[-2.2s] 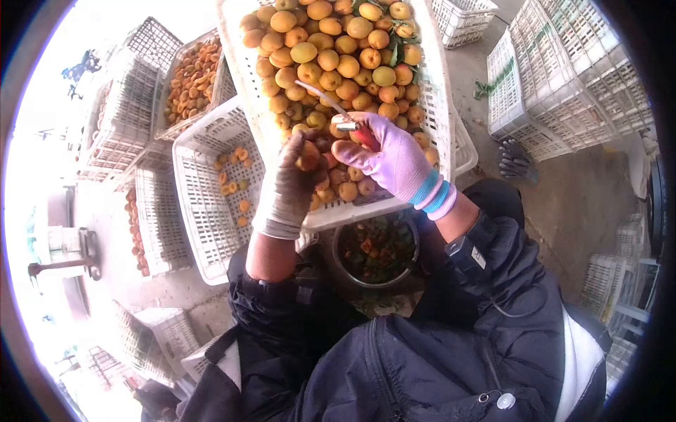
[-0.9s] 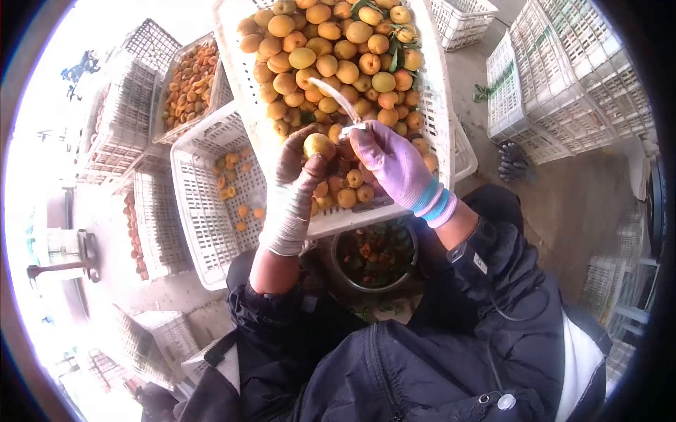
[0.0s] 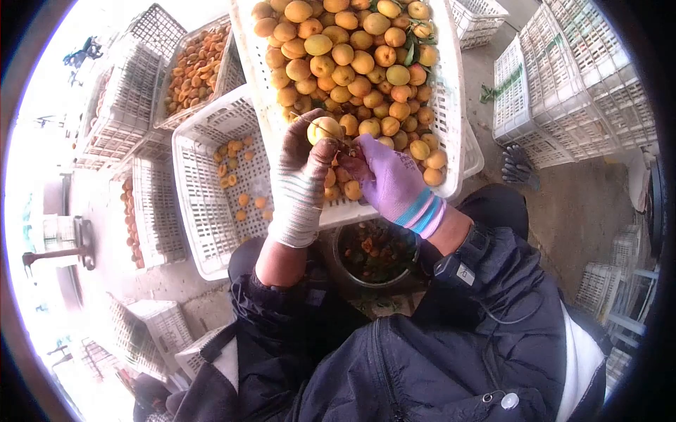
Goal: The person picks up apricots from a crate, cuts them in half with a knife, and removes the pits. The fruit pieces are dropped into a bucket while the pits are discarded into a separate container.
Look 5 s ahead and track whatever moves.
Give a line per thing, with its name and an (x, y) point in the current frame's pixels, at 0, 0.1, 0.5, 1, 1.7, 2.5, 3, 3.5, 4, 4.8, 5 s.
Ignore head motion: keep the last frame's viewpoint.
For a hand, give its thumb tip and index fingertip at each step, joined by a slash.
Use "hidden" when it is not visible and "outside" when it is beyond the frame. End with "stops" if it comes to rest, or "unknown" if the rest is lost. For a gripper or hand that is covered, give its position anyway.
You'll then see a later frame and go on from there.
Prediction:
curved knife with red handle: (344, 147) (345, 149) (343, 149) (347, 150) (370, 116) (360, 126) (393, 107) (398, 110) (455, 104) (447, 100) (443, 99)
yellow-orange apricot: (324, 132) (322, 132) (318, 127) (323, 133) (340, 142) (346, 158) (354, 151) (341, 155) (360, 165) (362, 175) (366, 178)
left hand: (337, 134)/(320, 107) (326, 128)/(324, 112) (336, 132)/(315, 101) (329, 133)/(325, 114) (337, 135)/(332, 114) (331, 129)/(356, 135) (328, 135)/(347, 128) (318, 131)/(349, 126) (338, 135)/(371, 140) (338, 146)/(365, 144) (344, 146)/(370, 144)
right hand: (350, 158)/(358, 144) (347, 161)/(358, 150) (352, 159)/(362, 151) (350, 164)/(361, 153) (354, 133)/(356, 113) (350, 149)/(354, 132) (387, 115)/(369, 120) (379, 128)/(370, 119) (415, 82)/(402, 101) (414, 66)/(414, 108) (422, 70)/(424, 113)

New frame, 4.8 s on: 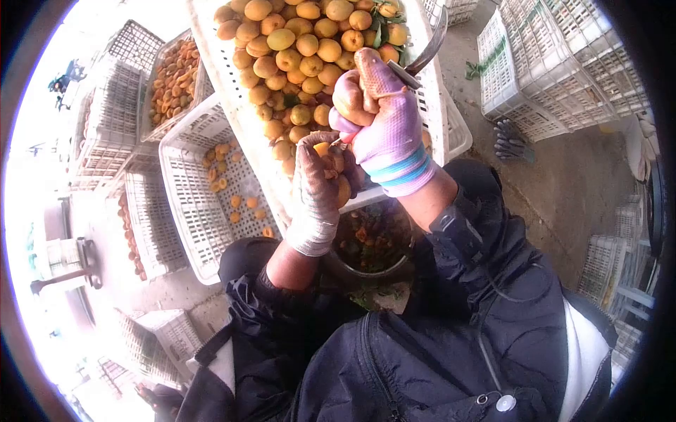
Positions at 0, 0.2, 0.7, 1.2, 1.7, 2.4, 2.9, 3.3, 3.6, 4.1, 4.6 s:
curved knife with red handle: (406, 75) (405, 75) (347, 102) (342, 127) (387, 95) (327, 126) (311, 137) (307, 144) (310, 143) (313, 143) (330, 145)
yellow-orange apricot: (331, 166) (332, 169) (310, 165) (196, 161) hidden hidden hidden hidden hidden hidden hidden
orange apricot: hidden hidden hidden hidden hidden (280, 124) (277, 125) (279, 129) (281, 127) (284, 130) (241, 130)
left hand: (300, 140)/(333, 133) (303, 139)/(337, 133) (282, 124)/(319, 126) (207, 148)/(188, 136) (312, 168)/(307, 150) (265, 120)/(274, 100) (284, 124)/(272, 99) (267, 129)/(283, 108) (297, 131)/(282, 100) (288, 130)/(287, 110) (212, 131)/(258, 110)
right hand: (364, 45)/(370, 89) (378, 47)/(386, 93) (315, 131)/(314, 107) (350, 132)/(344, 114) (369, 111)/(371, 108) (328, 132)/(333, 135) (309, 144)/(322, 137) (307, 152)/(318, 142) (316, 152)/(325, 141) (320, 153)/(329, 140) (329, 156)/(339, 137)

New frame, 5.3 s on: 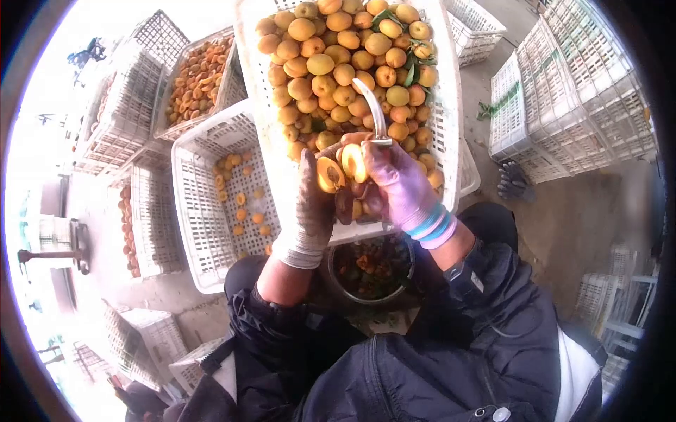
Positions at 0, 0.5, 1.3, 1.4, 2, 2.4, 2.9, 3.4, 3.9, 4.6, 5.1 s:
curved knife with red handle: (380, 135) (387, 128) (367, 159) (349, 179) (361, 163) (407, 189) (403, 130) (374, 134) (345, 164) (341, 171) (335, 177)
orange apricot: (341, 169) (345, 167) (334, 172) (335, 188) (338, 191) hidden hidden hidden hidden hidden hidden
yellow apricot: hidden hidden hidden hidden hidden hidden hidden (337, 159) (310, 149) (321, 159) (312, 158)
left hand: (302, 150)/(359, 148) (315, 146)/(330, 149) (290, 146)/(326, 138) (290, 148)/(329, 140) (318, 156)/(344, 158) (311, 176)/(296, 150) (336, 164)/(320, 141) (344, 161)/(337, 136) (319, 151)/(308, 123) (295, 147)/(319, 129) (297, 152)/(312, 132)
right hand: (369, 144)/(352, 143) (374, 141)/(361, 134) (354, 204)/(344, 166) (344, 213)/(336, 169) (358, 180)/(358, 171) (400, 219)/(389, 207) (403, 141)/(388, 138) (376, 142)/(357, 146) (346, 171)/(354, 166) (344, 186)/(353, 175) (340, 185)/(354, 177)

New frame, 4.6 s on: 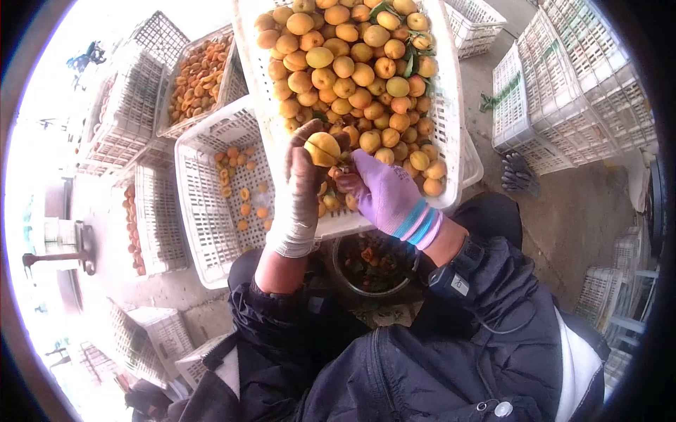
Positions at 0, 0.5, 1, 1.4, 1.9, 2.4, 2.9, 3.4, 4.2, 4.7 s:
curved knife with red handle: (342, 161) (336, 167) (335, 166) (331, 166) (350, 177) (364, 145) (384, 122) (391, 118) (448, 108) (398, 120)
yellow apricot: (321, 149) (313, 148) (316, 150) (319, 152) (252, 142) (347, 168) (350, 159) (337, 166) (363, 185) (341, 172)
left hand: (295, 138)/(320, 120) (297, 142)/(313, 123) (296, 143)/(317, 124) (299, 148)/(325, 131) (227, 140)/(265, 119) (352, 158)/(342, 137) (311, 136)/(348, 137) (312, 144)/(346, 138) (338, 154)/(370, 167) (316, 142)/(348, 142)
right hand: (345, 176)/(354, 165) (341, 175)/(355, 167) (342, 176)/(356, 168) (343, 176)/(352, 166) (350, 184)/(364, 175) (350, 153)/(362, 152) (381, 122)/(360, 133) (370, 127)/(366, 125) (440, 90)/(421, 132) (369, 142)/(359, 117)

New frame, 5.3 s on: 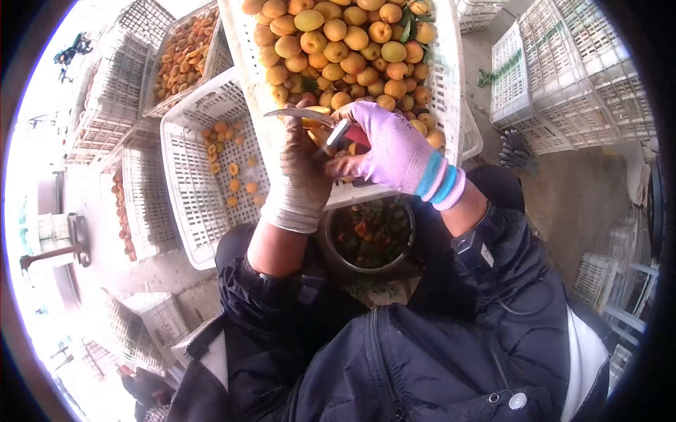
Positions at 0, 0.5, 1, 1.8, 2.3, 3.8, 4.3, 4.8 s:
curved knife with red handle: (336, 129) (340, 114) (326, 153) (364, 219) (386, 93) (316, 129) (316, 128) (315, 139)
yellow apricot: (317, 123) (309, 137) (289, 145) hidden hidden hidden hidden hidden
orange apricot with pink blush: hidden hidden hidden hidden (322, 113) (286, 106) (282, 104) (272, 109)
left hand: (283, 105)/(312, 97) (274, 110)/(305, 99) (239, 123)/(270, 107) (252, 117)/(230, 92) (332, 120)/(323, 97) (269, 101)/(295, 78) (272, 99)/(274, 80) (234, 109)/(302, 89)
right hand: (329, 156)/(344, 121) (323, 139)/(323, 142) (322, 162)/(320, 140) (376, 230)/(374, 222) (387, 110)/(377, 104) (331, 140)/(339, 124) (324, 134)/(336, 126) (336, 151)/(336, 132)

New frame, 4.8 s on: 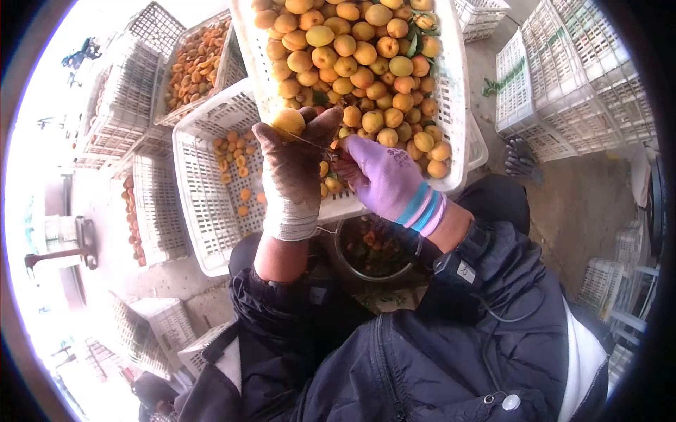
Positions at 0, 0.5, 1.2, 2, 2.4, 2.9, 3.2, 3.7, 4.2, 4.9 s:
curved knife with red handle: (328, 152) (365, 107) (347, 119) (378, 102) (368, 117) (377, 110) (355, 132) (404, 86) (411, 86) (350, 124)
orange apricot with pink blush: (288, 123) (335, 134) (341, 151) (342, 145) hidden hidden hidden hidden hidden hidden
red-blushed apricot: (346, 151) (346, 151) (346, 151) (346, 151) (346, 151) (346, 151) (346, 151) (346, 151) (346, 151) (310, 114)
left hand: (252, 123)/(316, 104) (336, 125)/(325, 97) (315, 116)/(352, 113) (301, 115)/(344, 120) (345, 123)/(367, 157) (330, 118)/(355, 127) (336, 111)/(378, 129) (302, 139)/(290, 115) (344, 159)/(336, 137) (318, 116)/(307, 94)
right hand: (348, 164)/(349, 146) (352, 123)/(356, 112) (340, 136)/(347, 124) (372, 122)/(353, 111) (357, 139)/(355, 121) (360, 131)/(365, 101) (349, 152)/(348, 122) (394, 93)/(387, 97) (405, 90)/(395, 95) (353, 133)/(361, 125)

